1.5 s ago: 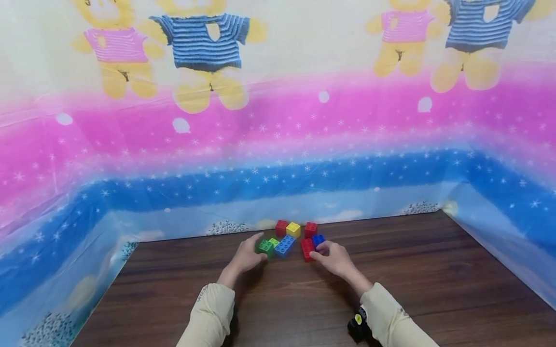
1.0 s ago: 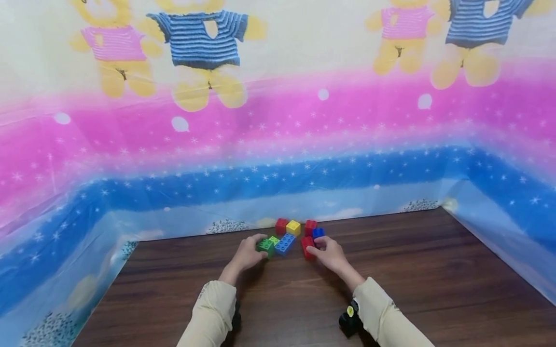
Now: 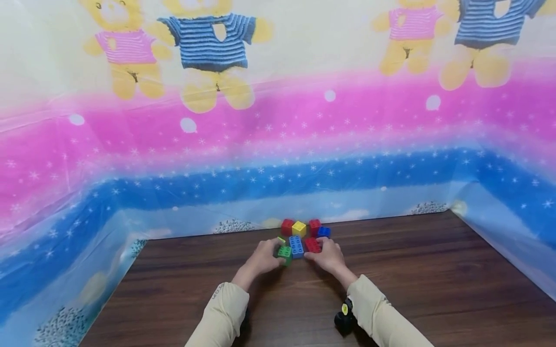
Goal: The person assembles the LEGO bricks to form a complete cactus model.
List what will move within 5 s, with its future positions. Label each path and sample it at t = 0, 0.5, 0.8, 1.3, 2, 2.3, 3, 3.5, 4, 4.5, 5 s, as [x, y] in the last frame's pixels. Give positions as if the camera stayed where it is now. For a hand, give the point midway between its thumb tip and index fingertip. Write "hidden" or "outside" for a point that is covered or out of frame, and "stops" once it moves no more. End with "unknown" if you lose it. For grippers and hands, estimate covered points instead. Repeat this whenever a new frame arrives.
dark green brick: [285, 254] [286, 256] [287, 258] [290, 260] [294, 262] [295, 263] [296, 268] stops
long red brick: [313, 246] [312, 245] [316, 242] [322, 242] [310, 248] [304, 250] [299, 254] stops
left hand: [280, 248] [282, 252] [282, 254] [283, 255] [287, 258] stops
right hand: [305, 242] [307, 241] [311, 239] [315, 236] [300, 243] [294, 243] [290, 247] stops

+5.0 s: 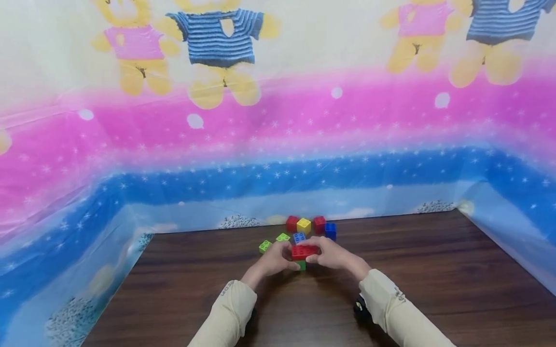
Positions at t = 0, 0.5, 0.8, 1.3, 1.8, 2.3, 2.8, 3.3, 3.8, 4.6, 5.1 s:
left hand: [292, 257] [292, 257] [292, 257] [291, 255] [271, 230] [259, 231] [261, 238] stops

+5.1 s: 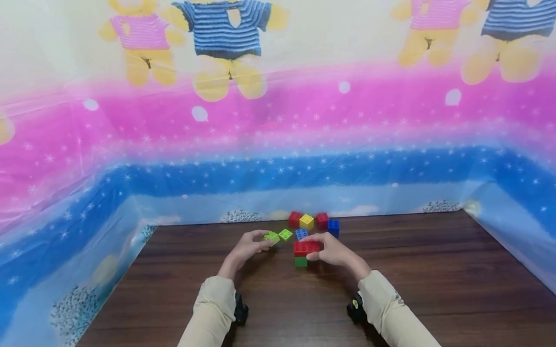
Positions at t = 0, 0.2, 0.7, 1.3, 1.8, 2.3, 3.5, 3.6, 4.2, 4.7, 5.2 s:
lime green square brick: [272, 238] [272, 237] [282, 237] [293, 238] [297, 242] stops
left hand: [267, 234] [268, 233] [276, 232] [289, 235] [293, 239] [295, 239] stops

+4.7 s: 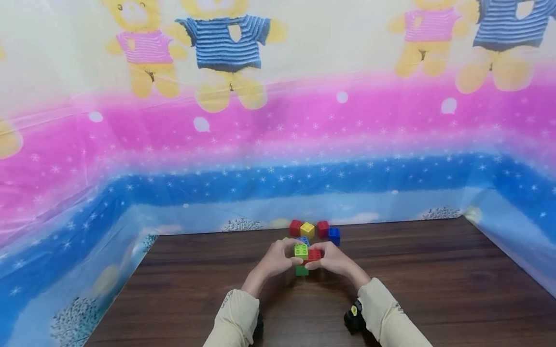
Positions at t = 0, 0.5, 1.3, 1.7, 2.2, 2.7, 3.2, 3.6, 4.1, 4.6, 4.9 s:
right hand: [299, 254] [299, 254] [300, 254] [300, 256] [307, 243] [307, 236] [301, 237] [299, 239] stops

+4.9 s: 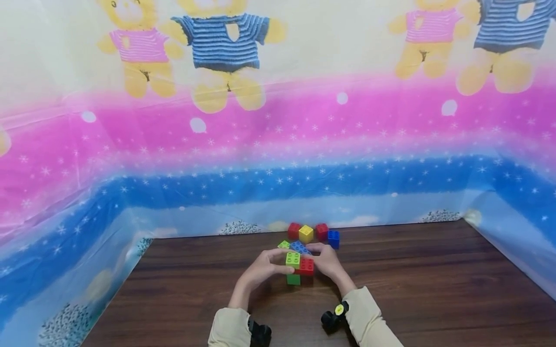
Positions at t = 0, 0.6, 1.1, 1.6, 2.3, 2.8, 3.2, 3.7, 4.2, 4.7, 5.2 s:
long light blue brick: [301, 248] [300, 245] [299, 241] [295, 236] [288, 244] [288, 250] stops
right hand: [297, 247] [298, 244] [297, 238] [295, 232] [287, 237] [286, 241] [286, 242] stops

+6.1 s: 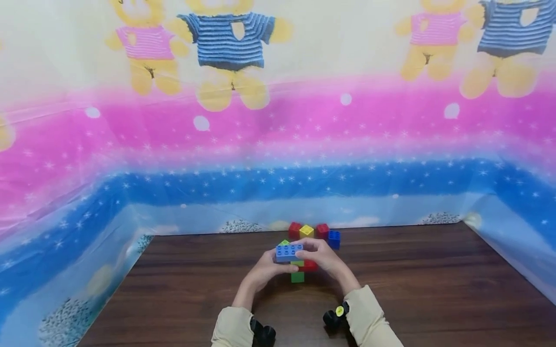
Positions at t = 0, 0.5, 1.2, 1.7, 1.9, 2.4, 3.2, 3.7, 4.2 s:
right hand: [289, 244] [289, 244] [288, 244] [289, 244] [290, 241] [306, 228] [328, 220] [328, 228] [329, 231]

